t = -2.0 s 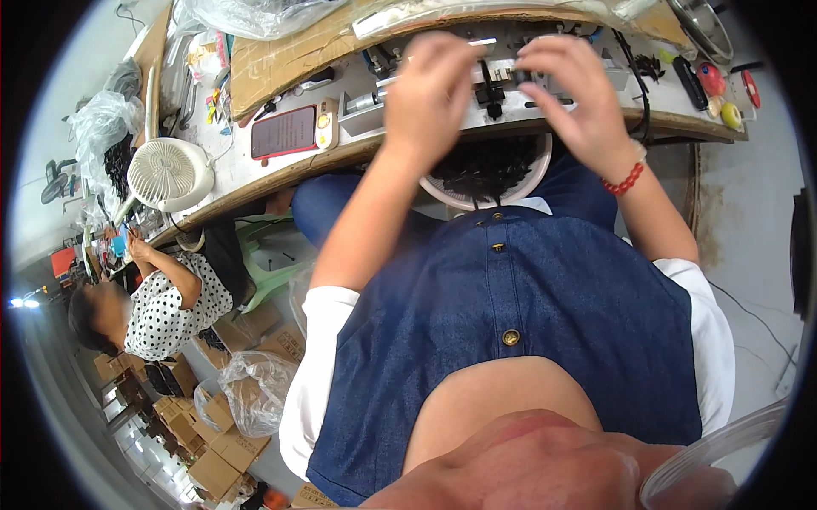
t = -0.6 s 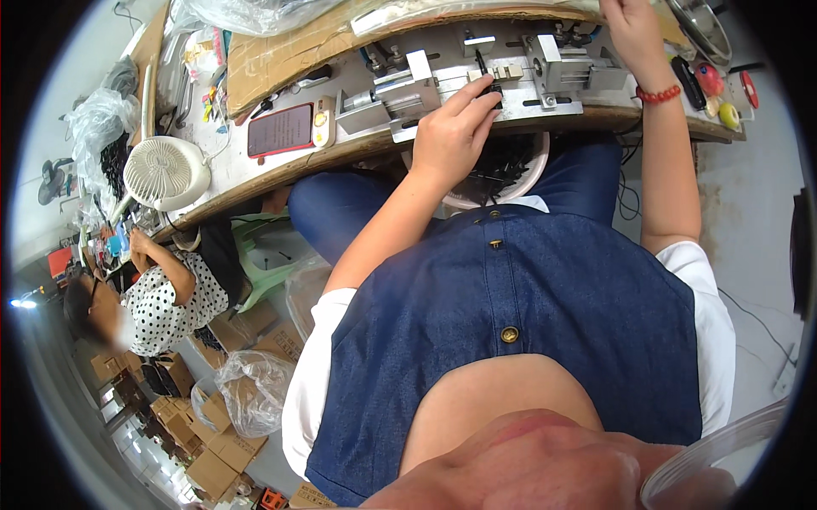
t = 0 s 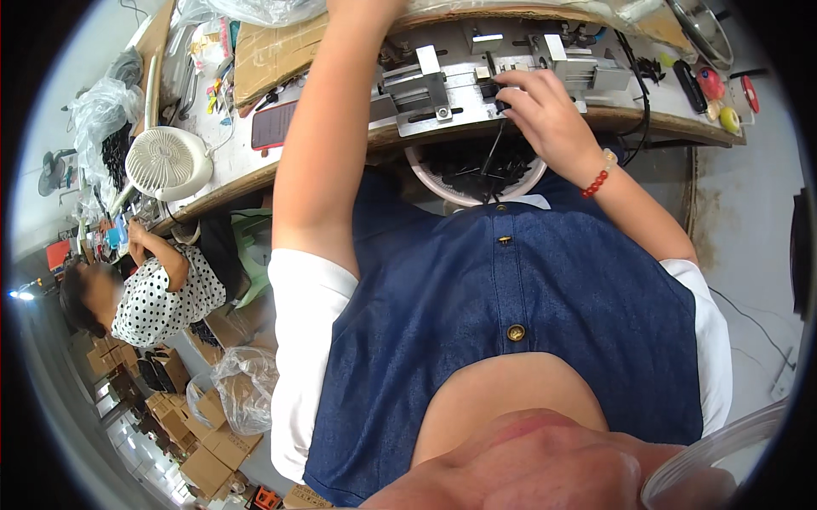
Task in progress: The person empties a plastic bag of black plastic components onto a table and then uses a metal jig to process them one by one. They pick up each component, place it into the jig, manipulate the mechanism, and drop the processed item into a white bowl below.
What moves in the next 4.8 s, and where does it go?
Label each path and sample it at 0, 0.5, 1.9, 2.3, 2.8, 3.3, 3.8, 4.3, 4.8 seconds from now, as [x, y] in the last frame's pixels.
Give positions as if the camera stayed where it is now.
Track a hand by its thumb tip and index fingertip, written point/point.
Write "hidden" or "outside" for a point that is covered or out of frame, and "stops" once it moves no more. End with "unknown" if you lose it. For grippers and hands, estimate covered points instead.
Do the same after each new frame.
black plastic stem component: hidden outside [492, 76] hidden hidden hidden hidden hidden hidden
black plastic stem component: hidden hidden [548, 20] [497, 85] [504, 95] hidden hidden hidden hidden
black plastic stem component: hidden hidden hidden hidden [476, 25] [489, 75] hidden hidden hidden
black plastic stem component: hidden hidden hidden hidden hidden outside [494, 81] [500, 104] hidden
black plastic stem component: hidden hidden hidden hidden hidden hidden hidden outside [493, 77]
left hand: outside outside [509, 103]/[500, 81] outside [484, 58]/[487, 38] [500, 112]/[506, 91] outside outside [499, 109]/[497, 95]
right hand: [513, 112]/[503, 97] [502, 58]/[502, 37] [553, 30]/[546, 12] [514, 115]/[510, 103] [521, 42]/[515, 25] outside [512, 112]/[505, 97] [542, 8]/outside outside

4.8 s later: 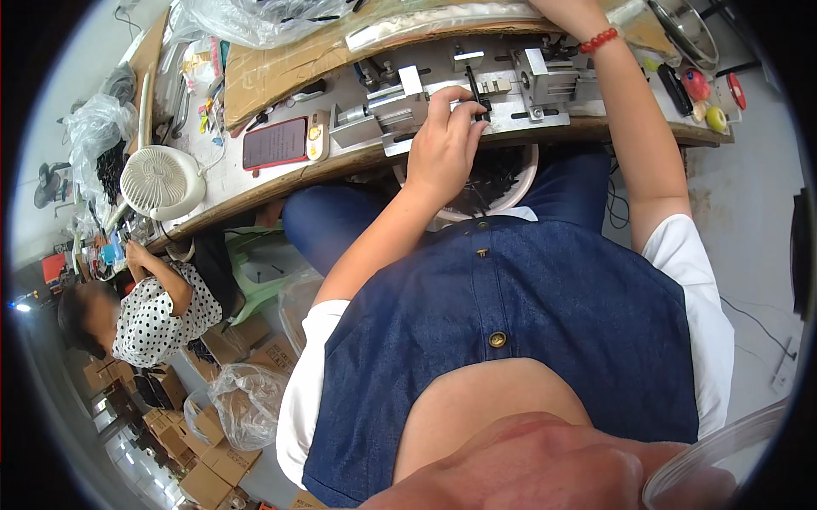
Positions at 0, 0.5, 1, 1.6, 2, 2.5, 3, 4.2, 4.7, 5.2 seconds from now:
black plastic stem component: hidden [531, 10] [473, 95] [474, 123] hidden hidden hidden hidden hidden hidden
black plastic stem component: hidden hidden hidden [455, 43] [478, 87] [481, 129] hidden hidden hidden hidden
black plastic stem component: hidden hidden hidden hidden hidden [506, 97] [469, 91] [470, 134] hidden hidden
black plastic stem component: hidden hidden hidden hidden hidden hidden hidden [494, 87] [476, 91] hidden
left hand: [482, 125]/[480, 111] [486, 126]/[483, 109] outside [460, 73]/[461, 54] [488, 125]/[490, 109] outside outside outside outside outside
right hand: outside [543, 24]/[532, 11] [493, 127]/[485, 114] outside outside [510, 109]/[500, 90] [482, 128]/[477, 106] [509, 119]/[500, 100] [487, 127]/[480, 109] outside

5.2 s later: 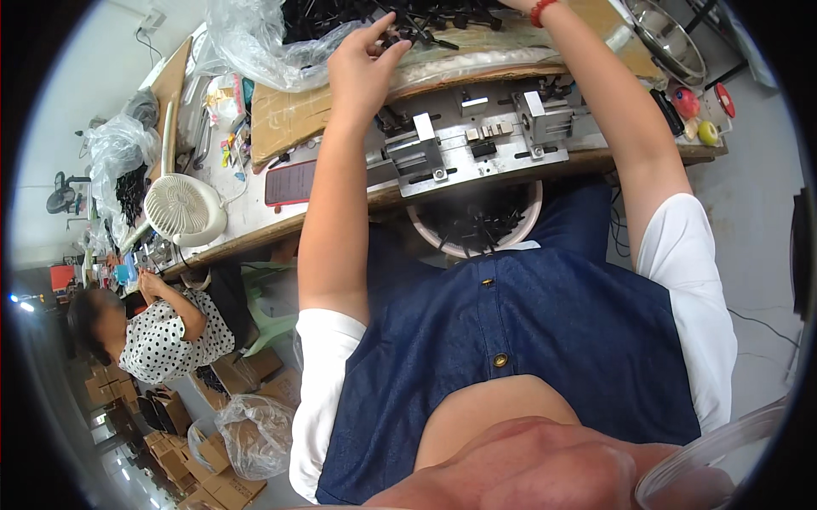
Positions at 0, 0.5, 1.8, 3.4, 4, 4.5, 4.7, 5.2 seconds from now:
black plastic stem component: [393, 29] [476, 149] hidden hidden hidden hidden hidden hidden
black plastic stem component: hidden hidden hidden [476, 135] [479, 169] hidden hidden hidden
black plastic stem component: hidden hidden hidden hidden [465, 119] [477, 135] [475, 133] hidden
left hand: [405, 44]/[390, 20] [484, 183]/[482, 160] [430, 47]/[417, 42] [442, 28]/[416, 32] [463, 140]/[458, 120] [487, 168]/[488, 152] [487, 166]/[487, 147] [415, 30]/[416, 23]
right hand: outside [478, 19]/[470, 5] [487, 169]/[483, 161] [497, 165]/[483, 153] [508, 31]/[507, 21] [532, 30]/[528, 26] [534, 45]/[533, 41] [490, 166]/[494, 153]

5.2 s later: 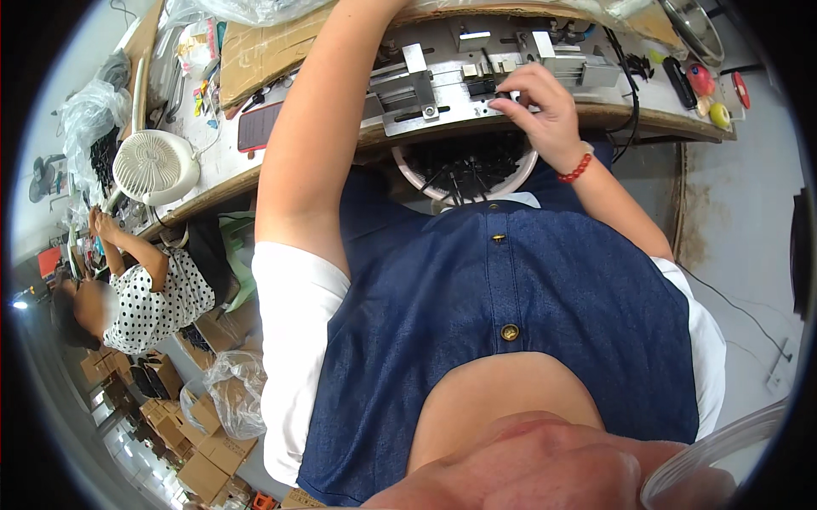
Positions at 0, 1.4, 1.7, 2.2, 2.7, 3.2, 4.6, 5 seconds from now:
black plastic stem component: hidden [483, 78] [479, 69] [485, 109] hidden hidden hidden hidden
black plastic stem component: hidden hidden hidden [499, 70] [482, 72] hidden hidden hidden
black plastic stem component: hidden hidden hidden hidden hidden hidden [480, 68] [490, 116]
left hand: outside [488, 112]/[488, 93] [489, 107]/[490, 91] outside outside [465, 80]/[465, 58] outside [469, 69]/[478, 49]
right hand: [493, 104]/[499, 91] outside outside [515, 101]/[510, 83] [495, 101]/[488, 85] outside [496, 106]/[487, 92] outside

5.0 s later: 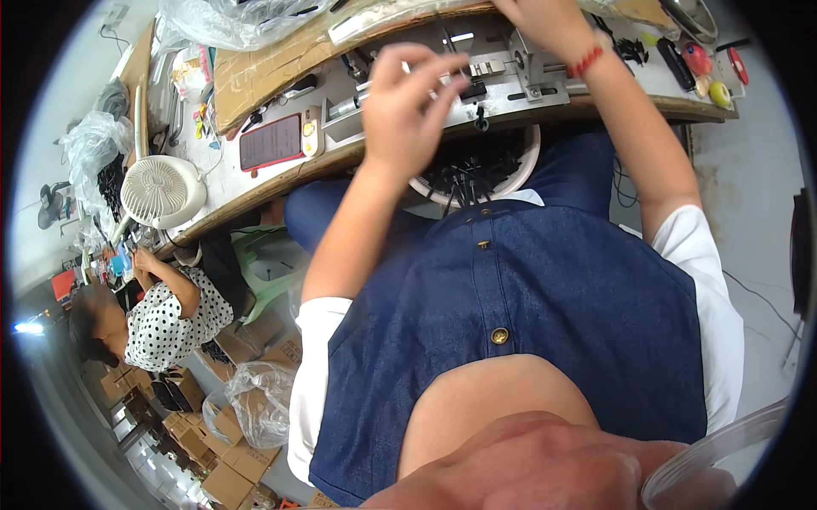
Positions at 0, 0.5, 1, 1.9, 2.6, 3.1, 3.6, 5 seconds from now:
black plastic stem component: [451, 47] [471, 72] hidden hidden hidden hidden hidden hidden
black plastic stem component: hidden hidden hidden [467, 90] [497, 97] [519, 162] [508, 114] hidden
left hand: [455, 74]/[462, 53] [484, 109]/[487, 90] [469, 54]/[473, 36] [463, 171]/[469, 161] [454, 207]/[482, 202] [460, 180]/[460, 173] [472, 158]/[469, 152] [471, 161]/[468, 153]
right hand: outside outside outside [449, 92]/[444, 63] [529, 102]/[508, 84] [535, 166]/[528, 155] [509, 145]/[500, 121] [490, 156]/[493, 143]

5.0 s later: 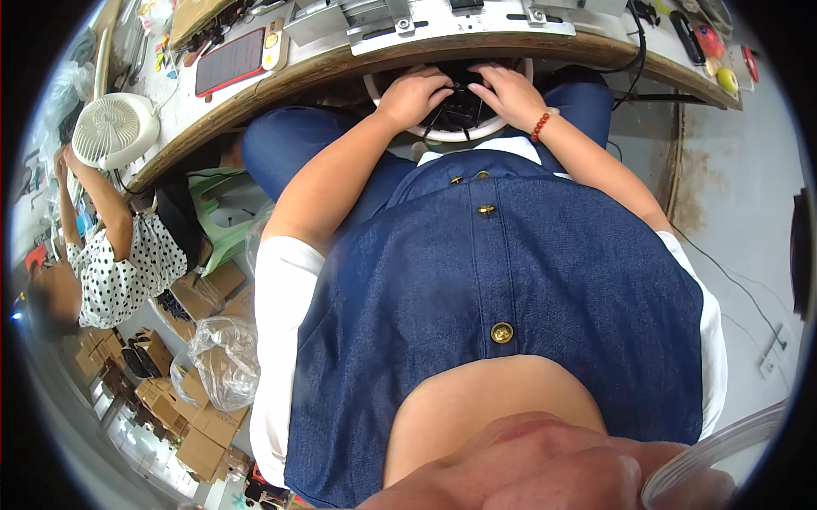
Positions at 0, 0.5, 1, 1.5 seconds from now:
left hand: [450, 94]/[447, 86] [448, 82]/[443, 74] [442, 74]/[422, 77] [430, 61]/[416, 71]
right hand: [472, 89]/[476, 78] [462, 76]/[461, 72] [439, 106]/[448, 95] [451, 115]/[443, 103]

